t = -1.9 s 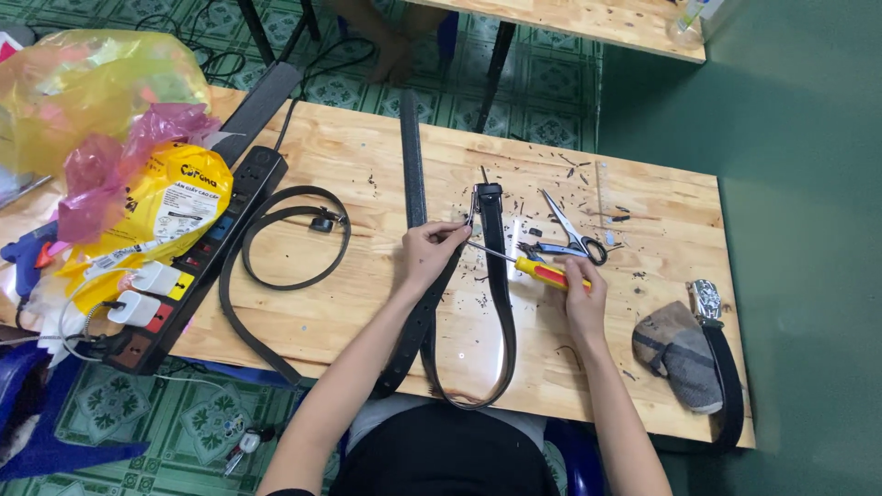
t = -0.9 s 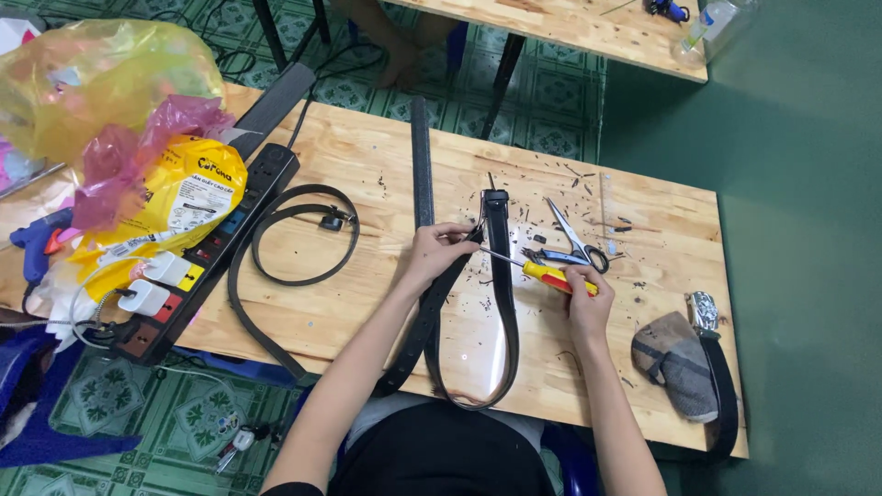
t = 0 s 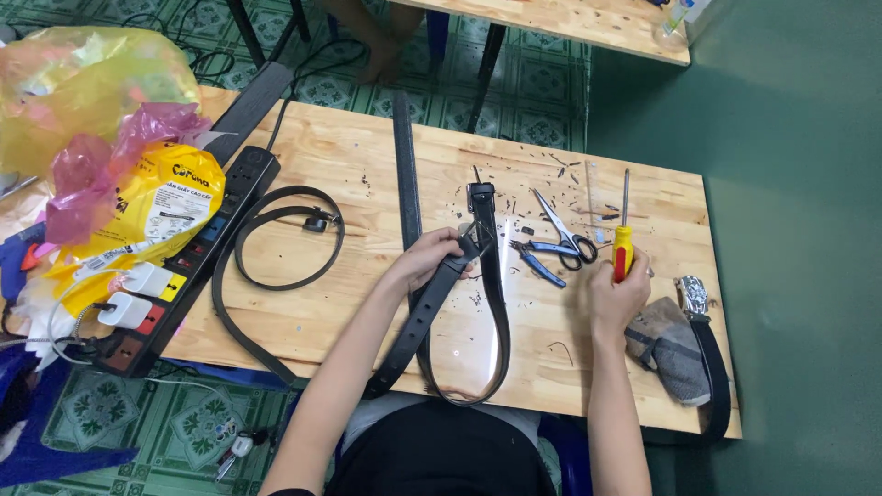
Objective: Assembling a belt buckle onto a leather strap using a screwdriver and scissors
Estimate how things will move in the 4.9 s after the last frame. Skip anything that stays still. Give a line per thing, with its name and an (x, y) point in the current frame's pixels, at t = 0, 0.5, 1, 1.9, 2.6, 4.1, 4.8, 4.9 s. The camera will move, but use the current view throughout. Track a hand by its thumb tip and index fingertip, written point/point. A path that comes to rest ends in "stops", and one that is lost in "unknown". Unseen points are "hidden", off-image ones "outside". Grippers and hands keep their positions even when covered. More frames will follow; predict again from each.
yellow and red screwdriver: (623, 241) (622, 250) (622, 255) (614, 261) stops
black leather strap with holes: (418, 321) (418, 320) (417, 319) (431, 320) stops
dark metal belt buckle: (474, 241) (476, 239) (480, 231) (492, 228) (506, 229) stops
left hand: (463, 254)/(466, 244) (460, 251)/(466, 244) (471, 249)/(472, 233) (490, 236)/(482, 219) (494, 249)/(497, 233) stops
right hand: (607, 268)/(624, 254) (613, 272)/(634, 267) (611, 276)/(632, 275) (491, 249)/(494, 239) (500, 249)/(502, 246) stops

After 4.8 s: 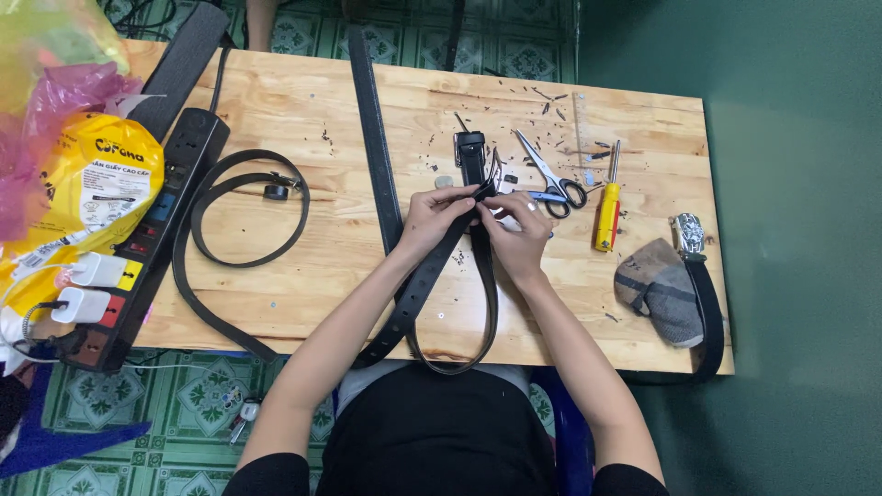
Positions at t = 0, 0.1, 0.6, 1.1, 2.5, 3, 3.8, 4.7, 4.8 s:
right hand: (481, 201)/(484, 197) (482, 201)/(484, 198) (482, 205)/(482, 192) (486, 211)/(474, 196) (479, 208)/(495, 176) (482, 211)/(479, 184) (506, 203)/(508, 192) (525, 195)/(521, 167) (502, 201)/(501, 184)

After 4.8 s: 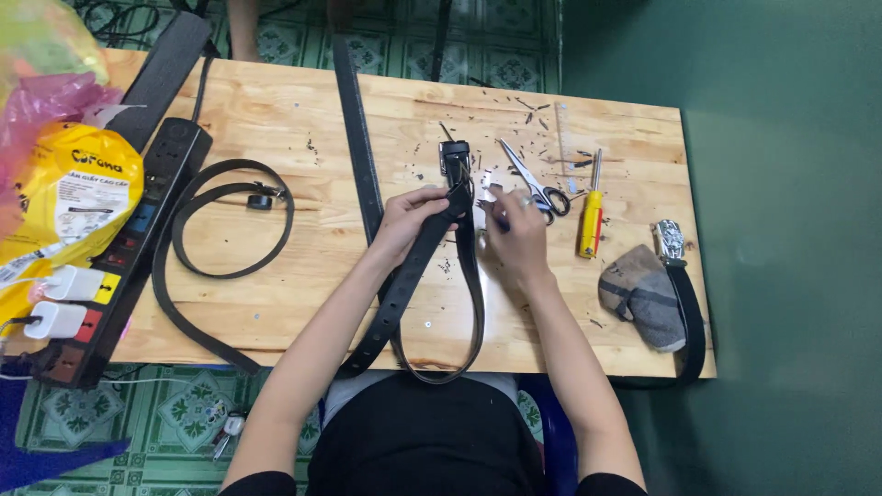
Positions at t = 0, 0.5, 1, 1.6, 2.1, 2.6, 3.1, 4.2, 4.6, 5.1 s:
black leather strap with holes: (400, 291) (397, 297) (398, 298) (396, 297) (398, 300) (391, 300) (392, 299) (385, 314) (385, 309) (388, 307)
dark metal belt buckle: (463, 192) (472, 206) (476, 205) (482, 216) (481, 222) (473, 219) (473, 220) (453, 220) stops
left hand: (454, 206)/(450, 190) (458, 212)/(463, 198) (458, 217)/(463, 201) (460, 219)/(469, 204) (458, 214)/(466, 208) (457, 214)/(461, 195) (458, 214)/(463, 199) (444, 245)/(446, 239) (444, 230)/(446, 233) (448, 227)/(450, 227)
right hand: (488, 208)/(486, 192) (472, 226)/(466, 185) (471, 217)/(484, 201) (469, 220)/(471, 202) (466, 221)/(463, 202) (464, 218)/(462, 218) (465, 218)/(461, 218) (454, 233)/(448, 235) stops

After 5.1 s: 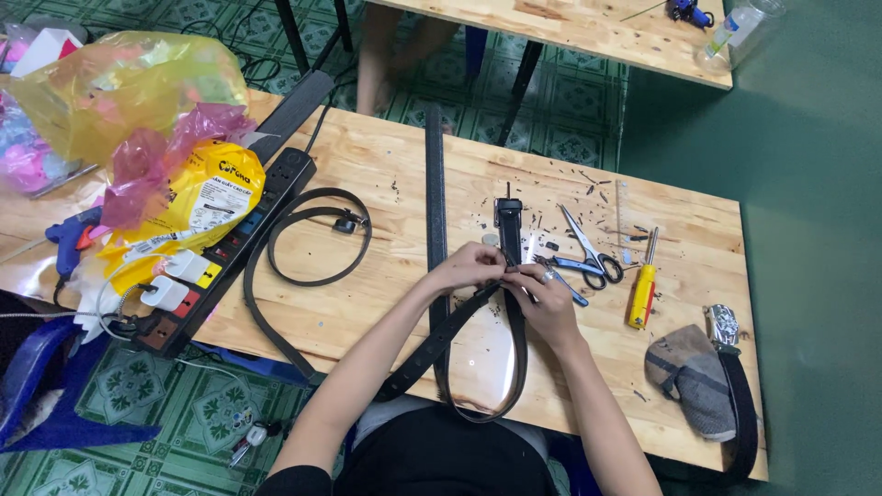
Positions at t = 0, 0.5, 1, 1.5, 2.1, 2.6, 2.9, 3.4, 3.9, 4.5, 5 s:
black leather strap with holes: (438, 338) (436, 337) (433, 343) (436, 340) (431, 344) (447, 335) (441, 344) (442, 340) (444, 337) (459, 299) (413, 301)
dark metal belt buckle: (511, 266) (508, 265) (506, 263) (507, 265) (501, 268) (509, 265) (498, 264) (483, 263) (497, 265) (517, 269) (550, 262)
left hand: (504, 274)/(506, 274) (498, 271)/(503, 269) (497, 278)/(499, 271) (495, 278)/(497, 279) (489, 276)/(496, 272) (493, 236)/(490, 218) (605, 262)/(620, 259) (609, 263)/(620, 265) (590, 231)/(597, 222) (471, 310)/(463, 278) (502, 138)/(465, 97)
right hand: (509, 279)/(505, 278) (506, 279)/(501, 278) (507, 275)/(501, 276) (508, 277)/(503, 277) (504, 281)/(499, 279) (504, 281)/(506, 276) (501, 281)/(502, 274) (495, 289)/(498, 287) (500, 283)/(500, 276) (513, 270)/(515, 265) (538, 258)/(544, 252)

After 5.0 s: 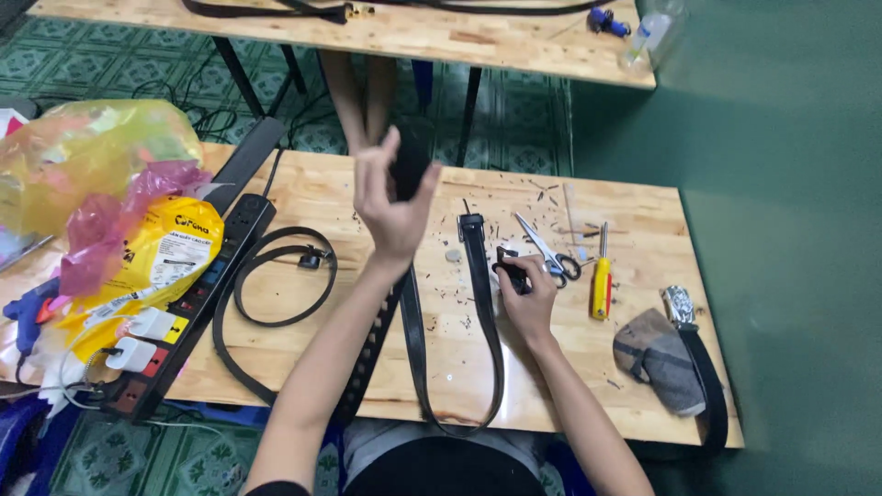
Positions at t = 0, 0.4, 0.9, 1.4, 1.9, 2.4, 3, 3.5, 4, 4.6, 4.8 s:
black leather strap with holes: (379, 324) (440, 235) (460, 251) (458, 255) (469, 263) (471, 277) (470, 265) (458, 249) stops
dark metal belt buckle: (511, 269) (512, 258) (503, 260) stops
small black belt keeper loop: hidden (524, 282) (517, 281) (504, 287) (505, 282) (504, 279) (519, 263) (533, 258) (539, 250) (530, 244) (518, 245)
left hand: (439, 162)/(399, 130) (460, 233)/(442, 211) (478, 257)/(475, 230) (477, 259)/(458, 235) (486, 267)/(485, 242) (490, 283)/(494, 259) (487, 275)/(485, 245) (470, 252)/(466, 227) (472, 253)/(469, 228) (468, 251)/(461, 225) (468, 256)/(471, 229)
right hand: (500, 267)/(503, 260) (509, 263)/(508, 260) (504, 268)/(505, 257) (496, 275)/(485, 266) (498, 275)/(496, 263) (492, 282)/(493, 253) (509, 265)/(512, 253) (529, 264)/(536, 262) (531, 259)/(538, 249) (529, 258)/(530, 252) (520, 261)/(520, 252)

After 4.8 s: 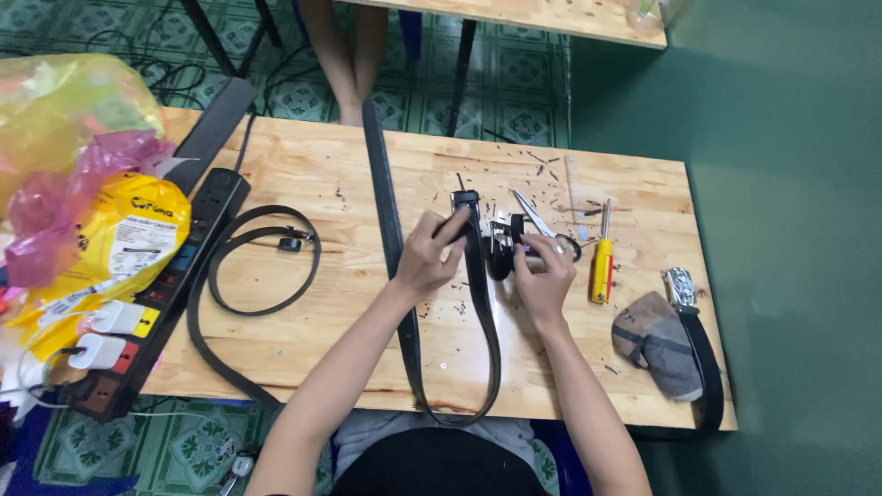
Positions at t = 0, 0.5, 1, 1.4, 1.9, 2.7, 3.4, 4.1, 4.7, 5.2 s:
black leather strap with holes: (448, 234) (399, 277) (394, 284) (394, 284) (397, 277) stops
small black belt keeper loop: (517, 227) (500, 256) (488, 251) (487, 255) (484, 257) (482, 254) (480, 250) (471, 209) (479, 238) (475, 236)
left hand: (463, 239)/(467, 211) (481, 265)/(485, 248) (492, 254)/(491, 235) (487, 260)/(491, 241) (479, 256)/(483, 253) (487, 260)/(486, 247) (489, 261)/(489, 243) (485, 253)/(479, 209) (487, 256)/(479, 244) (481, 249)/(478, 248)
right hand: (518, 244)/(518, 236) (510, 252)/(511, 250) (495, 253)/(500, 256) (490, 260)/(499, 247) (485, 268)/(489, 240) (500, 257)/(497, 249) (503, 250)/(501, 243) (514, 247)/(522, 232) (487, 262)/(488, 251) (489, 257)/(495, 240)

